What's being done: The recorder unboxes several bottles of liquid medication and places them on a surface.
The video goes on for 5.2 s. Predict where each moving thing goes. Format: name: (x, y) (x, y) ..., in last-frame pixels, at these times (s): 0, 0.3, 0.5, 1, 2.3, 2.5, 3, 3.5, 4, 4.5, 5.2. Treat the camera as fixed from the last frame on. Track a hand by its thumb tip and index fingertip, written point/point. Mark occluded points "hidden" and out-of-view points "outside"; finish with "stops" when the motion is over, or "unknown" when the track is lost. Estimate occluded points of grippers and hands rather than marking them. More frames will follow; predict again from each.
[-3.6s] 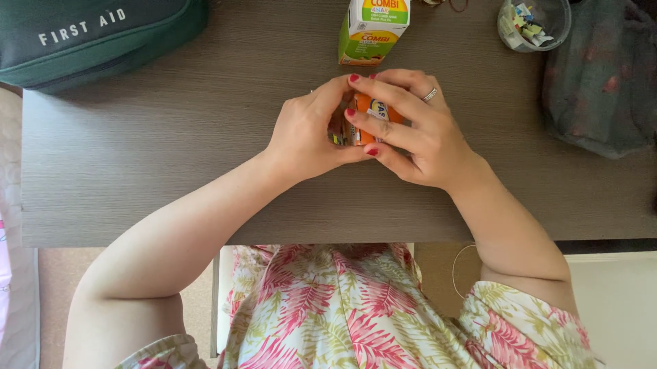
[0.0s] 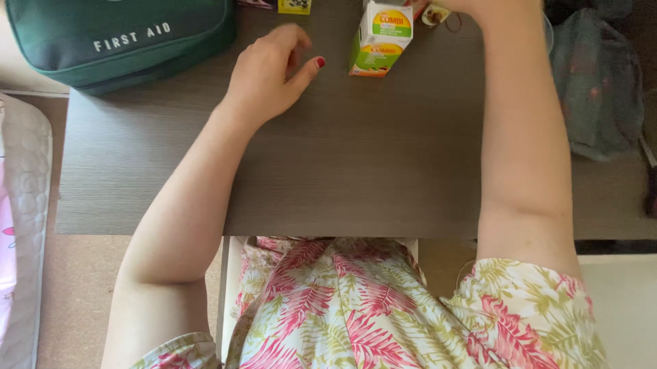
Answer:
white medicine box with red logo: hidden (375, 34) (359, 122) (345, 117) (345, 138) (354, 122) (385, 116) (387, 153) (386, 156) (366, 149) (350, 135)
brown medicine bottle with lilac cap: hidden hidden hidden hidden hidden hidden (434, 80) (418, 96) (426, 96) (438, 74) (473, 61)
left hand: (319, 64)/(305, 45) (340, 108)/(291, 12) (344, 164)/(358, 87) (330, 144)/(343, 86) (357, 152)/(340, 93) (351, 140)/(347, 99) (358, 162)/(361, 93) (368, 167)/(373, 129) (366, 174)/(376, 142) (346, 150)/(369, 137) (344, 148)/(374, 115)

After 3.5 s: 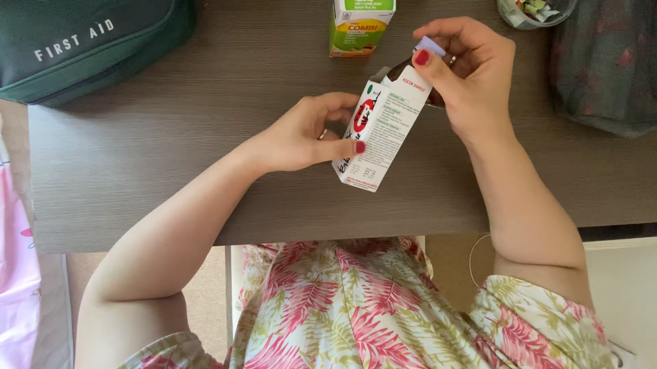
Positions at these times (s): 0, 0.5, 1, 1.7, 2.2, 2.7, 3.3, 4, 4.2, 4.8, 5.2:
white medicine box with red logo: (382, 131) (381, 135) (359, 127) (337, 113) (342, 107) (351, 94) (357, 105) (355, 107) (356, 108) (344, 104) (327, 98)
brown medicine bottle with lilac cap: (416, 62) (425, 61) (441, 32) (485, 12) (488, 14) (468, 35) (440, 39) (435, 43) stops
left hand: (359, 149)/(367, 104) (358, 157)/(371, 119) (334, 130)/(364, 113) (326, 130)/(366, 87) (319, 105)/(351, 96) (322, 85)/(361, 78) (339, 115)/(359, 80) (340, 123)/(358, 79) (338, 126)/(357, 77) (328, 114)/(358, 78) (294, 82)/(344, 79)
right hand: (416, 54)/(422, 38) (431, 47)/(432, 36) (499, 4)/(478, 9) (517, 6)/outside (522, 12)/(498, 11) (515, 9)/outside (484, 9)/(440, 24) (447, 38)/(430, 21) (446, 41)/(429, 24) stops

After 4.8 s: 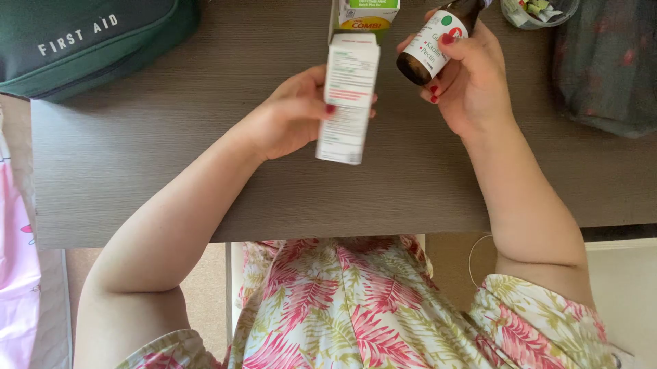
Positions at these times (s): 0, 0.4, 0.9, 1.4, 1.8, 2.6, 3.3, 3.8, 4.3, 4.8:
white medicine box with red logo: (347, 100) (329, 95) (331, 105) (348, 108) (349, 108) (332, 94) (330, 94) (334, 107) (338, 108) (341, 107)
brown medicine bottle with lilac cap: (436, 42) (436, 43) (437, 43) (436, 48) (437, 48) (442, 48) (449, 43) (431, 74) (425, 95) (399, 110)
left hand: (330, 111)/(361, 74) (297, 78)/(347, 76) (315, 101)/(354, 79) (356, 148)/(380, 133) (359, 145)/(388, 156) (296, 105)/(320, 60) (296, 88)/(342, 68) (299, 96)/(339, 76) (302, 96)/(340, 78) (303, 95)/(343, 74)
right hand: (447, 39)/(434, 18) (447, 38)/(434, 18) (449, 40)/(435, 21) (444, 50)/(439, 26) (443, 53)/(439, 26) (449, 54)/(444, 23) (459, 42)/(461, 9) (445, 83)/(418, 46) (426, 124)/(395, 79) (415, 137)/(383, 63)

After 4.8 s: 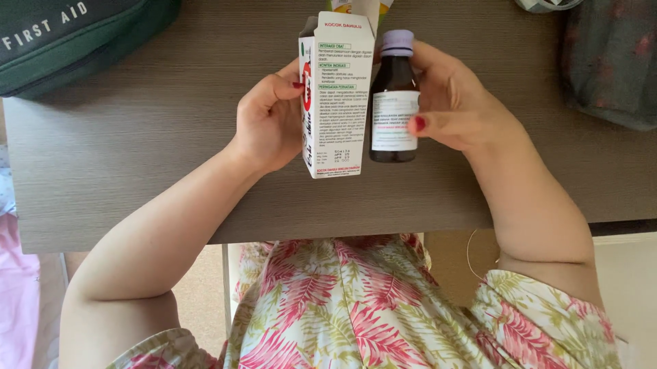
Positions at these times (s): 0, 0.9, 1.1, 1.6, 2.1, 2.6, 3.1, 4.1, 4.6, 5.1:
white medicine box with red logo: (336, 99) (333, 97) (332, 93) (332, 93) (332, 89) (332, 91) (332, 92) (331, 92) (328, 88) (322, 88)
brown medicine bottle with lilac cap: (395, 103) (391, 97) (402, 96) (406, 90) (400, 90) (402, 94) (402, 95) (400, 95) (419, 60) (425, 60)
left hand: (295, 88)/(337, 65) (292, 87)/(339, 62) (290, 85)/(339, 55) (291, 83)/(338, 47) (290, 79)/(335, 44) (292, 80)/(335, 42) (290, 82)/(335, 43) (290, 83)/(334, 43) (285, 77)/(327, 42) (281, 81)/(322, 47)
right hand: (412, 131)/(379, 53) (421, 106)/(375, 44) (434, 101)/(372, 55) (432, 101)/(386, 67) (427, 97)/(383, 72) (431, 106)/(386, 77) (431, 107)/(385, 79) (429, 107)/(386, 76) (445, 70)/(406, 55) (457, 60)/(417, 50)

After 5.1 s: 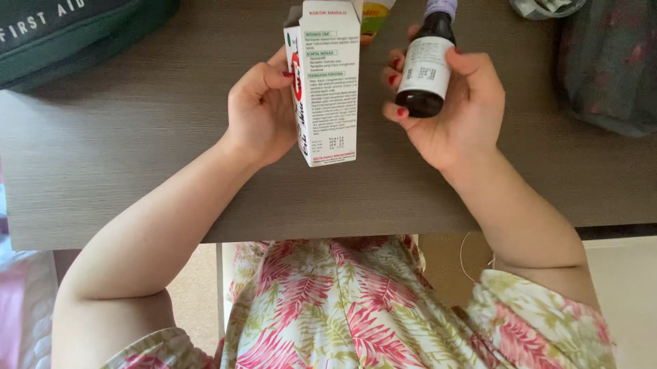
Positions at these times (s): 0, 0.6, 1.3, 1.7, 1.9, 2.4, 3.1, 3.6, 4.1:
white medicine box with red logo: (324, 87) (356, 100) (348, 114) (349, 120) (347, 120) (343, 107) (349, 107) (351, 104) (345, 99)
brown medicine bottle with lilac cap: (427, 62) (526, 60) (408, 157) (423, 130) (413, 150) (410, 129) (374, 100) (367, 97) hidden
left hand: (284, 80)/(325, 47) (337, 128)/(354, 64) (340, 143)/(344, 80) (344, 149)/(342, 90) (343, 152)/(346, 93) (336, 136)/(333, 75) (337, 129)/(344, 81) (332, 124)/(355, 90) (333, 124)/(325, 66)
right hand: (459, 62)/(419, 51) (480, 93)/(568, 20) (367, 179)/(444, 168) (379, 155)/(462, 135) (393, 164)/(459, 160) (379, 162)/(442, 129) (372, 118)/(386, 93) (398, 92)/(406, 84) (380, 95)/(385, 88)

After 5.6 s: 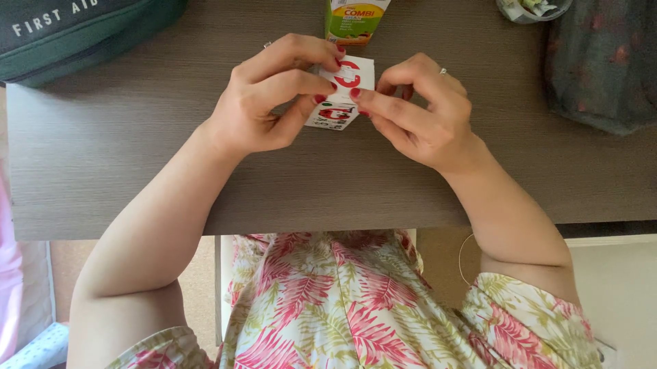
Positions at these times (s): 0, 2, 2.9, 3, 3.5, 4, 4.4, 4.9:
white medicine box with red logo: (340, 94) hidden outside stops
green and white Combi box: (354, 19) outside outside stops
small red and white box: hidden hidden outside outside outside (346, 113) (349, 130) (355, 134)
right hand: (366, 105)/(360, 96) outside outside outside (401, 11)/outside (358, 120)/(354, 96) (362, 136)/(357, 109) (368, 135)/(363, 105)

